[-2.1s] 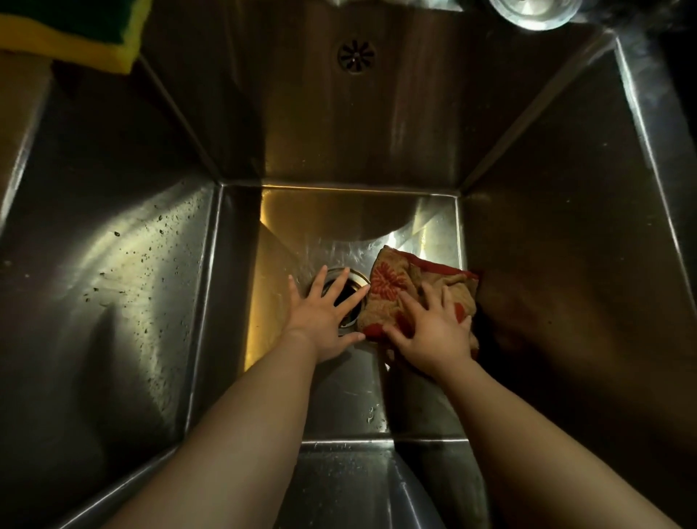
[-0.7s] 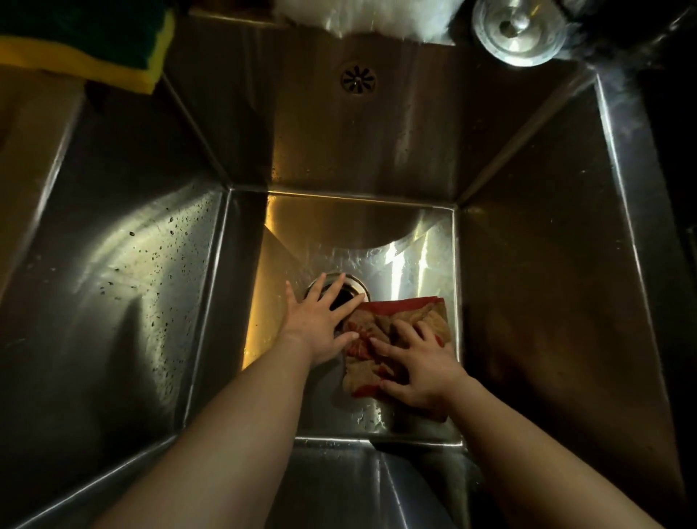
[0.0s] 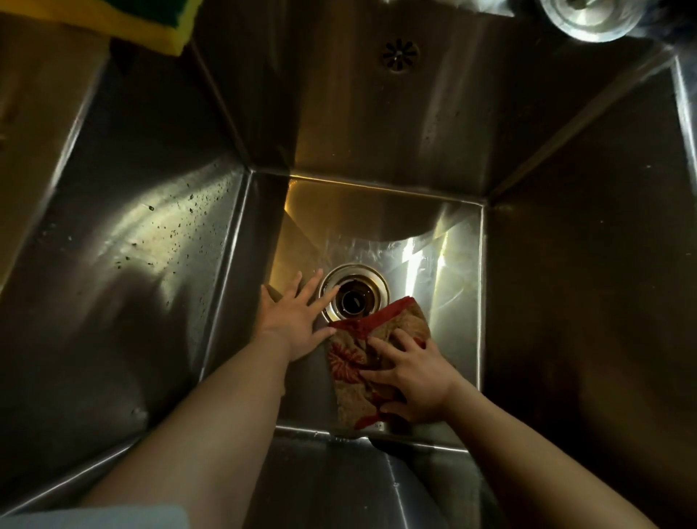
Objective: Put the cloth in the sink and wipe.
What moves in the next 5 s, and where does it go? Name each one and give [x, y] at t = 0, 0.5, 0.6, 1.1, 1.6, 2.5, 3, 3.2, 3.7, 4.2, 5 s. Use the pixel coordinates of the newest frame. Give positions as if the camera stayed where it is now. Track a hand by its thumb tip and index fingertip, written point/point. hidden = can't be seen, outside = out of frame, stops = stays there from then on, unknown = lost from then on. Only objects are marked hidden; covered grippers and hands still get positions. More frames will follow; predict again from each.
red and tan patterned cloth: [376, 362] [370, 374] [379, 376] [338, 357] [348, 361] [297, 335] [289, 317] [291, 315] [287, 288] [274, 325] [277, 323]
left hand: [337, 326]/[339, 281] [334, 341]/[335, 283] [337, 343]/[338, 285] [322, 314]/[326, 271] [378, 332]/[385, 291] [316, 351]/[341, 304] [312, 347]/[310, 276] [299, 337]/[320, 287] [298, 306]/[311, 267] [292, 361]/[312, 328] [275, 341]/[311, 319]
right hand: [382, 403]/[356, 364] [386, 418]/[357, 382] [395, 419]/[365, 384] [330, 387]/[319, 360] [399, 319]/[400, 292] [386, 327]/[404, 290] [379, 324]/[403, 286] [377, 318]/[399, 283] [375, 314]/[399, 279] [376, 319]/[398, 283] [379, 329]/[398, 292]

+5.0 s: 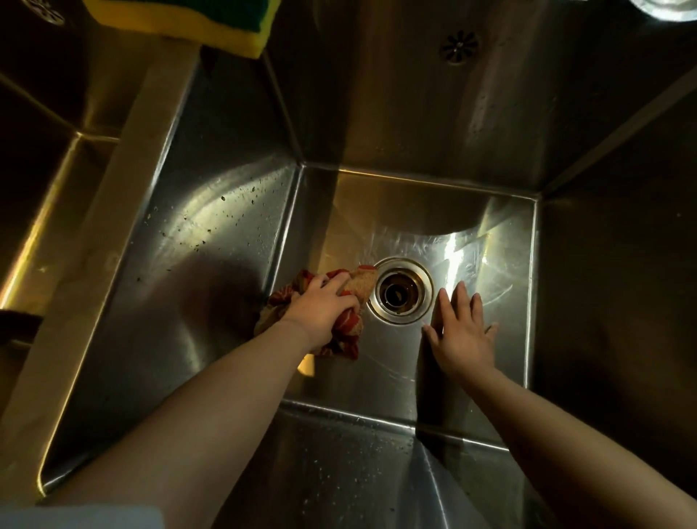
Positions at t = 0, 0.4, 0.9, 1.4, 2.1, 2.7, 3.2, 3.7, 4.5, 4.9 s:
red and tan patterned cloth: [325, 311] [327, 326] [325, 349] [328, 345] [410, 372] [403, 367] [360, 316] [321, 331] [328, 358] [370, 371]
left hand: [322, 328]/[356, 309] [324, 352]/[358, 336] [320, 376]/[351, 370] [323, 369]/[360, 359] [421, 400]/[454, 391] [401, 387]/[434, 380] [360, 332]/[394, 307] [320, 354]/[349, 324] [329, 383]/[359, 365] [373, 393]/[402, 374]
right hand: [422, 323]/[443, 287] [431, 371]/[440, 325] [430, 375]/[439, 325] [456, 351]/[466, 306] [485, 313]/[487, 282] [485, 324]/[489, 290] [468, 329]/[485, 293] [445, 340]/[476, 297] stops

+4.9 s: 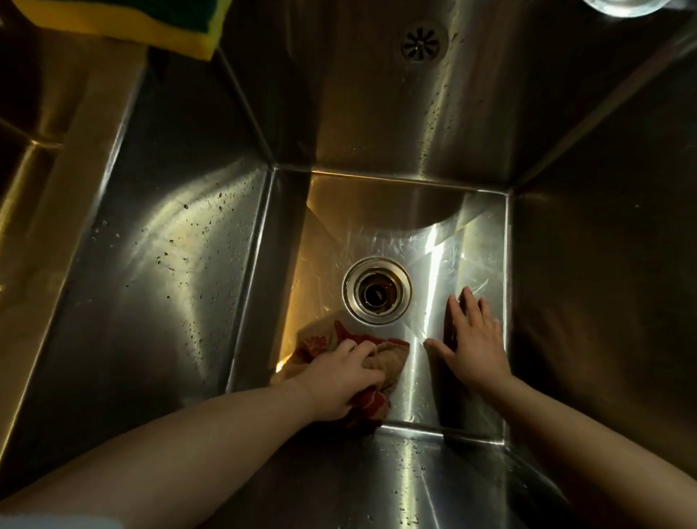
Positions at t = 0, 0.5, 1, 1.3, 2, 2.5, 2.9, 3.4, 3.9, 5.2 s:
red and tan patterned cloth: [351, 374] [372, 379] [315, 366] [351, 375] [413, 382] [422, 380] [375, 355] [335, 299] [315, 253] [312, 230]
left hand: [354, 396]/[383, 375] [359, 401]/[404, 380] [308, 378]/[345, 371] [345, 380]/[380, 375] [416, 386]/[452, 365] [424, 386]/[463, 367] [366, 361]/[401, 338] [321, 302]/[352, 271] [300, 255]/[317, 226] [317, 249]/[340, 214]
right hand: [426, 337]/[454, 294] [433, 333]/[453, 291] [434, 334]/[453, 293] [443, 318]/[456, 284] [464, 288]/[473, 255] [469, 286]/[473, 253] [466, 309]/[470, 276] [439, 313]/[462, 279] [438, 313]/[461, 279] [433, 306]/[460, 276]

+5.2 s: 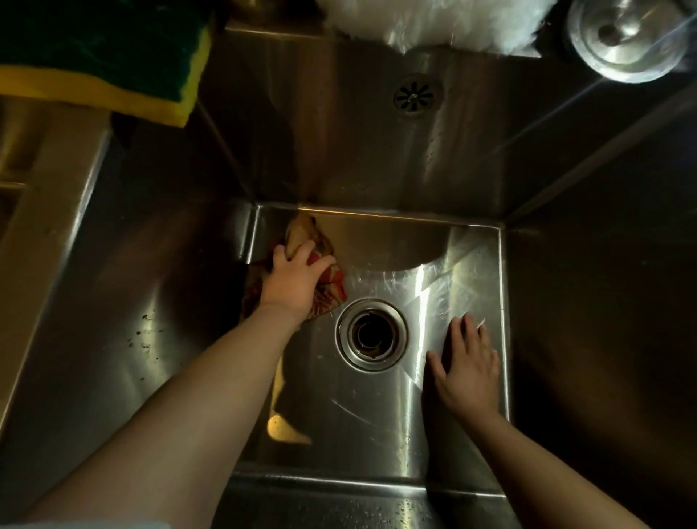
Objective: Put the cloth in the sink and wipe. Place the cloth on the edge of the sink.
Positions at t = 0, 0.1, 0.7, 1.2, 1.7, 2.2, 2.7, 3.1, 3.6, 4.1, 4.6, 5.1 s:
red and tan patterned cloth: [302, 273] [301, 278] [303, 339] [297, 284] [339, 250] [353, 278] [293, 284] [291, 344] [339, 359] [369, 368] [380, 377] [99, 507]
left hand: [307, 294]/[330, 255] [309, 301]/[333, 265] [313, 369]/[335, 324] [310, 310]/[331, 278] [343, 271]/[368, 234] [352, 305]/[383, 277] [285, 309]/[317, 279] [303, 387]/[321, 339] [316, 388]/[332, 324] [342, 407]/[368, 328] [336, 434]/[380, 314] unknown
right hand: [431, 349]/[457, 316] [431, 349]/[457, 316] [431, 351]/[458, 317] [432, 352]/[458, 316] [432, 351]/[457, 315] [431, 352]/[456, 315] [432, 352]/[456, 316] [399, 370]/[411, 322] [363, 396]/[380, 323] [351, 409]/[368, 349] [331, 455]/[393, 313] outside/[116, 320]

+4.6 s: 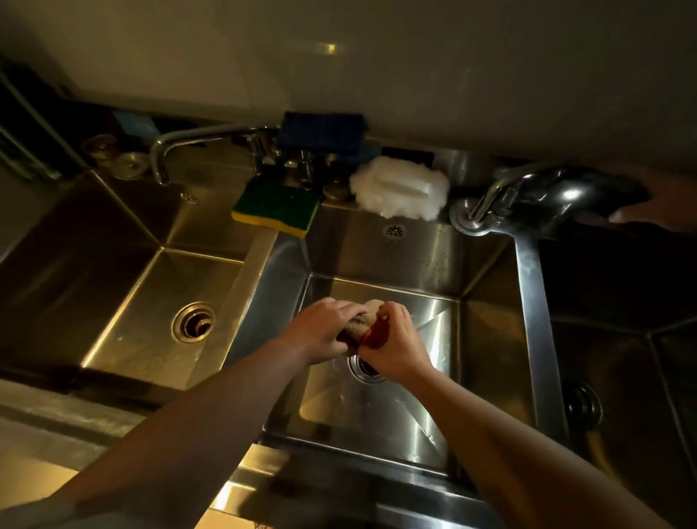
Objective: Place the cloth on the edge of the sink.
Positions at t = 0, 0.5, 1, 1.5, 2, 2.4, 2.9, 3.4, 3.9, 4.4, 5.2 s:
red and tan patterned cloth: [367, 326] [314, 306] [234, 312] [231, 300] [251, 255] [260, 251] [255, 259] [229, 327] [191, 400] [181, 413] [184, 424]
left hand: [350, 343]/[369, 303] [295, 309]/[324, 270] [218, 321]/[238, 276] [227, 326]/[240, 275] [247, 277]/[259, 232] [249, 254]/[261, 229] [250, 271]/[248, 241] [223, 342]/[227, 315] [181, 415]/[195, 380] [172, 417]/[190, 387] [178, 437]/[195, 390]
right hand: [347, 349]/[374, 308] [300, 312]/[320, 277] [229, 326]/[249, 283] [241, 325]/[254, 277] [266, 275]/[269, 235] [248, 270]/[271, 231] [258, 281]/[272, 244] [220, 354]/[239, 320] [176, 423]/[196, 376] [181, 401]/[198, 363] [189, 439]/[210, 391]

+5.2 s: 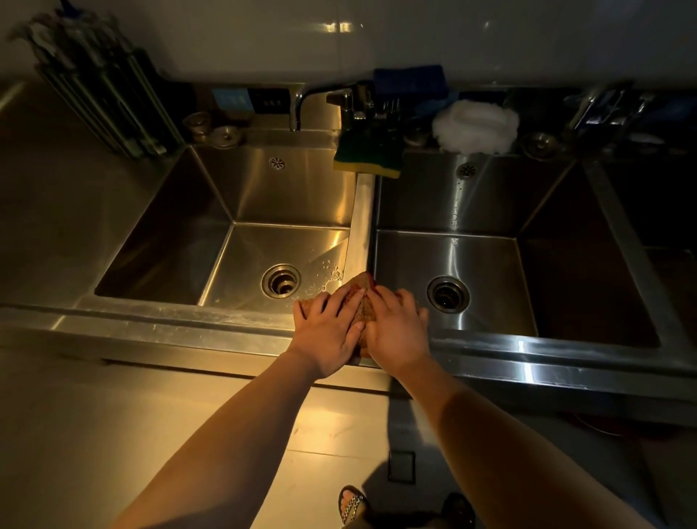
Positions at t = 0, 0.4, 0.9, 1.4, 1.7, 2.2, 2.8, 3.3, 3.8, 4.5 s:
red and tan patterned cloth: [357, 312] [401, 317] [514, 325] [593, 338] [663, 329] [638, 321] [611, 291] [592, 239] [584, 210] [576, 201]
left hand: [360, 318]/[360, 286] [405, 327]/[402, 291] [516, 336]/[509, 298] [592, 337]/[583, 300] [666, 332]/[655, 289] [657, 315]/[633, 289] [621, 289]/[612, 259] [601, 234]/[592, 218] [584, 200]/[578, 184] [578, 184]/[570, 179]
right hand: [364, 323]/[368, 289] [408, 328]/[408, 297] [521, 334]/[511, 305] [613, 326]/[589, 317] [692, 320]/[659, 307] [667, 313]/[651, 289] [632, 271]/[629, 251] [613, 220]/[612, 204] [601, 190]/[598, 177] [590, 181]/[579, 177]

